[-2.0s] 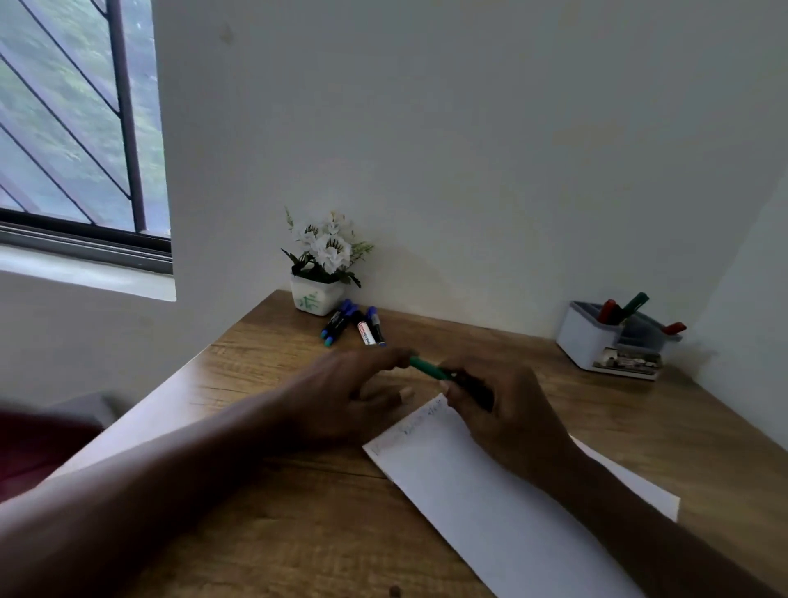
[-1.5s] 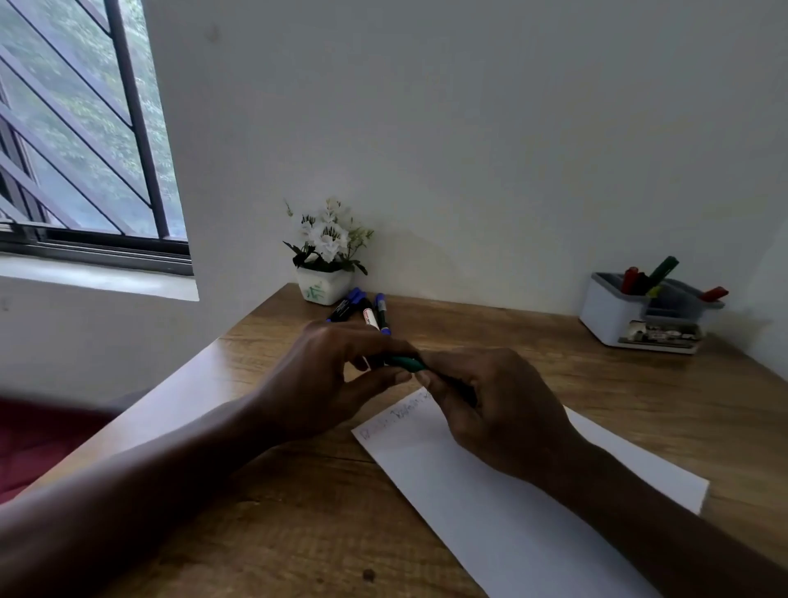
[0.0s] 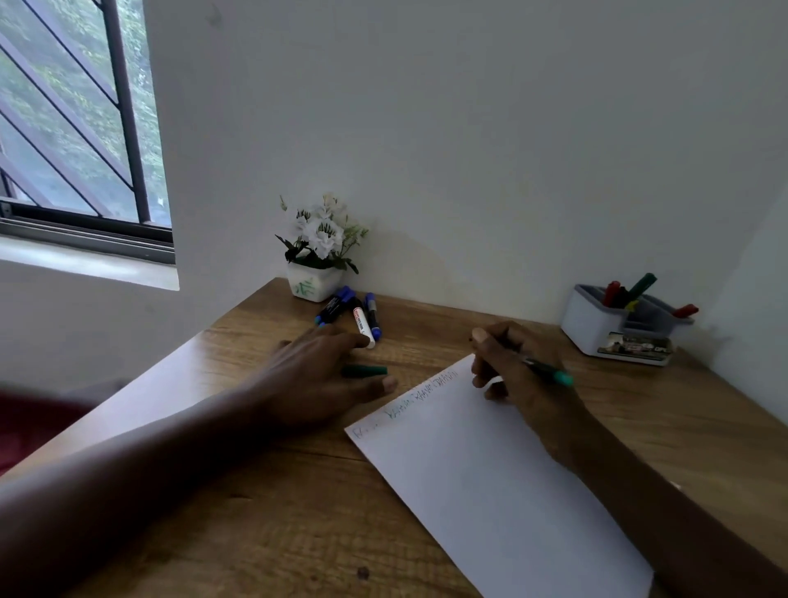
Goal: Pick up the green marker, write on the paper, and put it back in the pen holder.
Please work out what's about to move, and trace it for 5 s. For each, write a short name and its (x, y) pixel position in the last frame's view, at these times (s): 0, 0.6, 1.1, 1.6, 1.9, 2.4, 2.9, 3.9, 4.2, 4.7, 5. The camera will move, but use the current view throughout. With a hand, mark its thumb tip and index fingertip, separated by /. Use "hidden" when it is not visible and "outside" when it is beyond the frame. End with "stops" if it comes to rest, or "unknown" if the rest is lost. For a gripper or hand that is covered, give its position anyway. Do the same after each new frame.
green marker with black barrel: (524, 361) (477, 368) (464, 349) (461, 352) (461, 352) (468, 350) (466, 351) (472, 346) (465, 349) (465, 346) (468, 344)
left hand: (395, 379)/(372, 341) (398, 409)/(372, 343) (395, 389)/(368, 343) stops
right hand: (476, 335)/(471, 345) (423, 365)/(417, 366) (417, 361)/(420, 379) (414, 369)/(422, 381) (414, 366)/(421, 381) (422, 359)/(427, 382) (419, 366)/(423, 380) (426, 359)/(427, 373) (421, 363)/(424, 377) (424, 355)/(427, 378) (426, 355)/(428, 373)

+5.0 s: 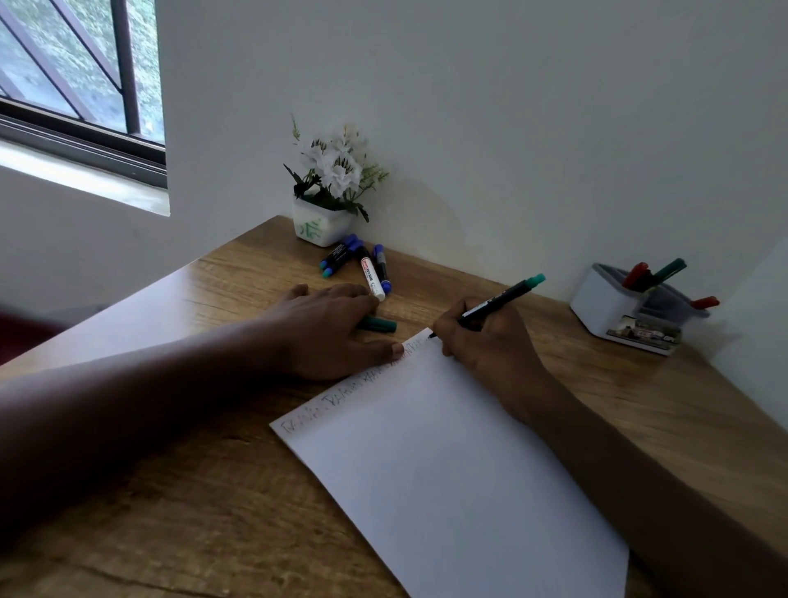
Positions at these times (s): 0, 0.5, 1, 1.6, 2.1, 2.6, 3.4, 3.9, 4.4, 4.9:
green marker with black barrel: (489, 307) (488, 308) (519, 308) (516, 316) (490, 314) (495, 319) (503, 318) (755, 236) (722, 282) (713, 290)
green marker cap: (378, 324) (378, 324) (384, 326) (389, 285) (402, 301) (419, 311) (511, 256) outside (732, 273) (725, 281)
left hand: (401, 344)/(383, 297) (400, 344)/(382, 297) (386, 318)/(384, 292) (376, 292)/(382, 282) (388, 305)/(396, 302) (398, 317)/(405, 313) (402, 342)/(336, 264) (425, 346)/(386, 253) (425, 346)/(390, 264) (426, 346)/(385, 277)
right hand: (441, 314)/(441, 333) (441, 313)/(439, 335) (465, 295)/(459, 297) (465, 294)/(458, 293) (468, 303)/(450, 304) (450, 313)/(439, 317) (505, 291)/(499, 276) (774, 224)/outside (714, 283)/(721, 259) (673, 264)/(694, 222)

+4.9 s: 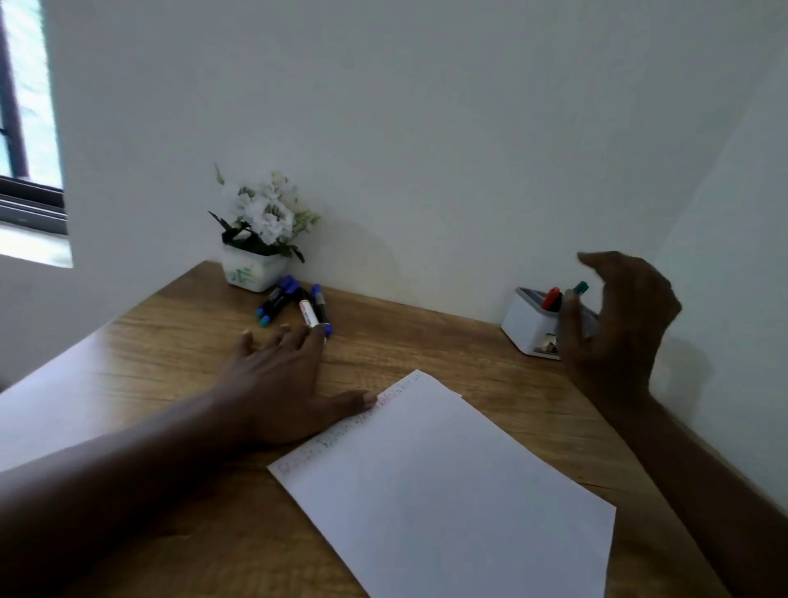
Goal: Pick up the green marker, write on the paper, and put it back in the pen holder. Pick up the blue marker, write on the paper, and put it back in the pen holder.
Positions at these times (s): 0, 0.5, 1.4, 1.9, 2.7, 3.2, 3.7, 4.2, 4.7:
blue marker with black barrel: (321, 309) (321, 309) (393, 308) (387, 364) (397, 375) (401, 342) (397, 421) (387, 413) (392, 417)
blue marker cap: (318, 292) (318, 292) (368, 294) (360, 350) (332, 361) (327, 374) stops
white sheet of paper: (449, 491) (449, 491) (449, 491) (449, 491) (449, 491) (454, 496) (451, 470) stops
left hand: (373, 394)/(326, 321) (372, 395)/(326, 322) (371, 380)/(328, 309) (345, 354)/(360, 336) (324, 363)/(323, 348) (336, 407)/(312, 335) (321, 394)/(307, 333) (334, 402)/(308, 338) (330, 401)/(307, 340)
right hand: (577, 293)/(588, 257) (328, 280)/(330, 284) (383, 298)/(375, 287) (371, 361)/(362, 360) (379, 369)/(367, 302) (414, 360)/(359, 350) (323, 424)/(311, 428) (321, 450)/(334, 449) (318, 458)/(335, 460)

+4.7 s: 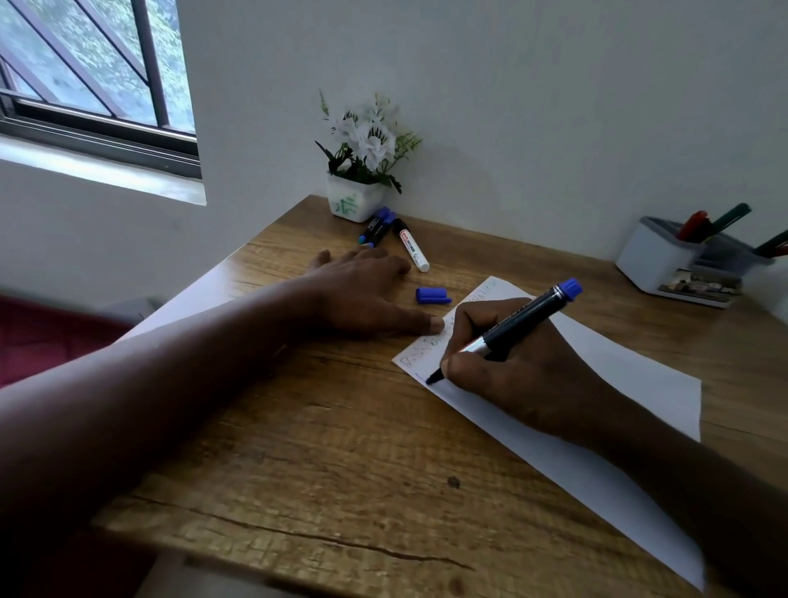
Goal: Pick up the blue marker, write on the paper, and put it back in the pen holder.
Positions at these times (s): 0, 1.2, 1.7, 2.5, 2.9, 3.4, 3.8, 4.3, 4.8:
blue marker with black barrel: (508, 330) (514, 324) (506, 328) (516, 322) (515, 304) (514, 303) (508, 302) (507, 298) (560, 274)
left hand: (440, 317)/(410, 265) (439, 317)/(409, 267) (441, 319)/(409, 266) (440, 318)/(409, 266) (441, 316)/(410, 267) (441, 319)/(411, 269) (441, 315)/(409, 267) (441, 315)/(411, 268) (442, 295)/(437, 259)
right hand: (434, 362)/(450, 366) (438, 350)/(457, 355) (434, 353)/(449, 357) (442, 344)/(458, 353) (445, 326)/(458, 342) (443, 324)/(459, 341) (441, 320)/(452, 333) (444, 320)/(448, 327) (522, 258)/(490, 259)

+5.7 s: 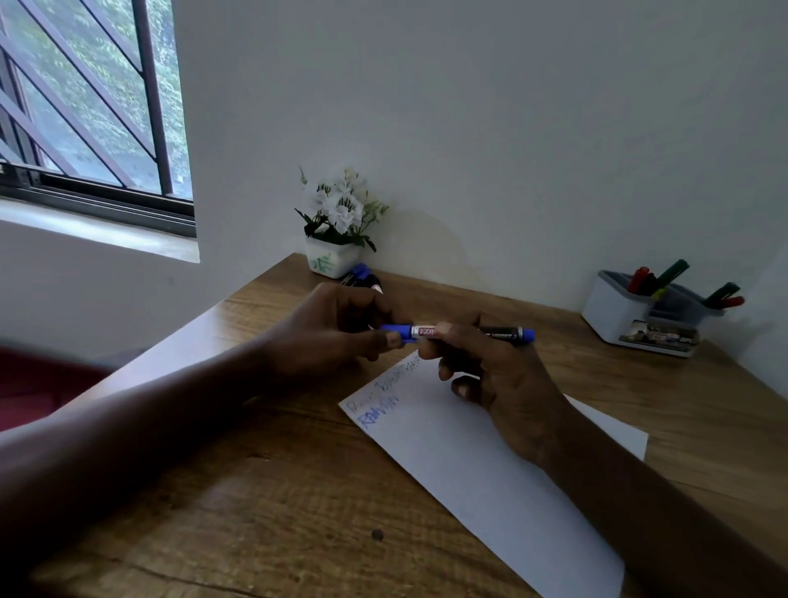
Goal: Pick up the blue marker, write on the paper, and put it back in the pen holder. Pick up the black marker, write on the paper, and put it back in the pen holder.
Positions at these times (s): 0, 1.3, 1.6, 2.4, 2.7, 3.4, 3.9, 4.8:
blue marker with black barrel: (468, 333) (512, 316) (577, 287) (631, 279) stops
blue marker cap: (395, 333) (518, 268) (613, 239) (639, 267) stops
black marker with white barrel: (376, 287) (376, 287) (376, 287) (376, 287) (376, 287) (380, 300) (418, 270) (445, 343)
black marker cap: (371, 280) (371, 280) (371, 280) (371, 280) (371, 280) (367, 281) (399, 256) (413, 330)
white sheet of paper: (502, 441) (502, 441) (502, 441) (502, 441) (502, 441) (502, 441) (461, 455) (474, 489)
left hand: (396, 338)/(404, 328) (418, 380)/(415, 336) (419, 384)/(418, 335) (420, 378)/(425, 339) (420, 378)/(426, 339) (414, 389)/(421, 333) (409, 385)/(418, 331) (400, 323)/(409, 322)
right hand: (439, 324)/(424, 330) (521, 282)/(508, 282) (587, 263)/(637, 224) (659, 256)/(647, 255) (670, 241)/(658, 232) (369, 287)/(384, 279) (426, 281)/(418, 269) (420, 329)/(421, 349)

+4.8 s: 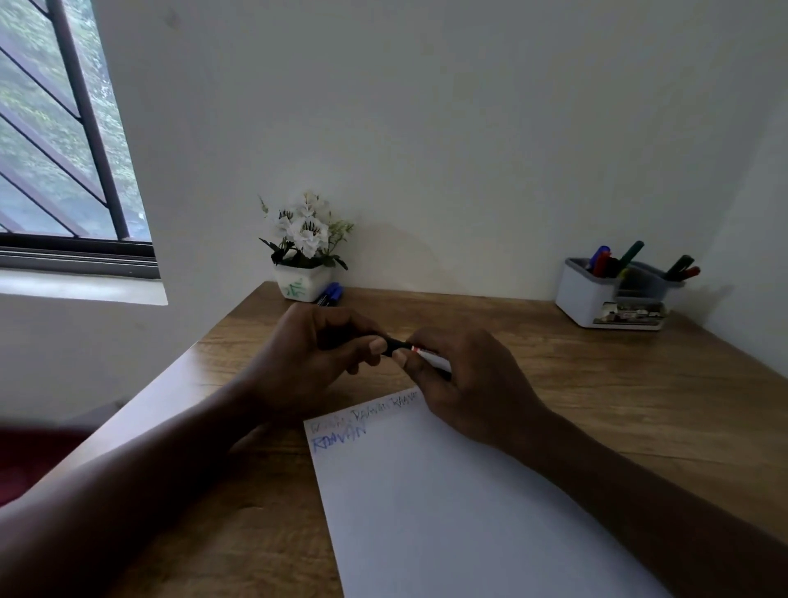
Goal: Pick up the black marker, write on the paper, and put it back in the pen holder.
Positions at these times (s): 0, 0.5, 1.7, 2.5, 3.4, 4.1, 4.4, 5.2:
black marker with white barrel: (426, 358) (424, 360) (418, 357) (432, 367) (434, 367) (420, 376) (421, 374) (427, 376)
black marker cap: (394, 346) (397, 348) (386, 348) (351, 355) stops
white sheet of paper: (474, 499) (474, 499) (474, 499) (474, 499) (478, 478) stops
left hand: (379, 342)/(388, 340) (381, 347)/(392, 341) (377, 337)/(374, 352) (375, 370)/(361, 327) (375, 386)/(361, 330) stops
right hand: (400, 346)/(404, 364) (393, 348)/(418, 371) (395, 356)/(421, 359) (418, 360)/(411, 352) (395, 344)/(397, 374) (375, 390)/(397, 396) (380, 384)/(396, 391) (383, 386)/(400, 394)

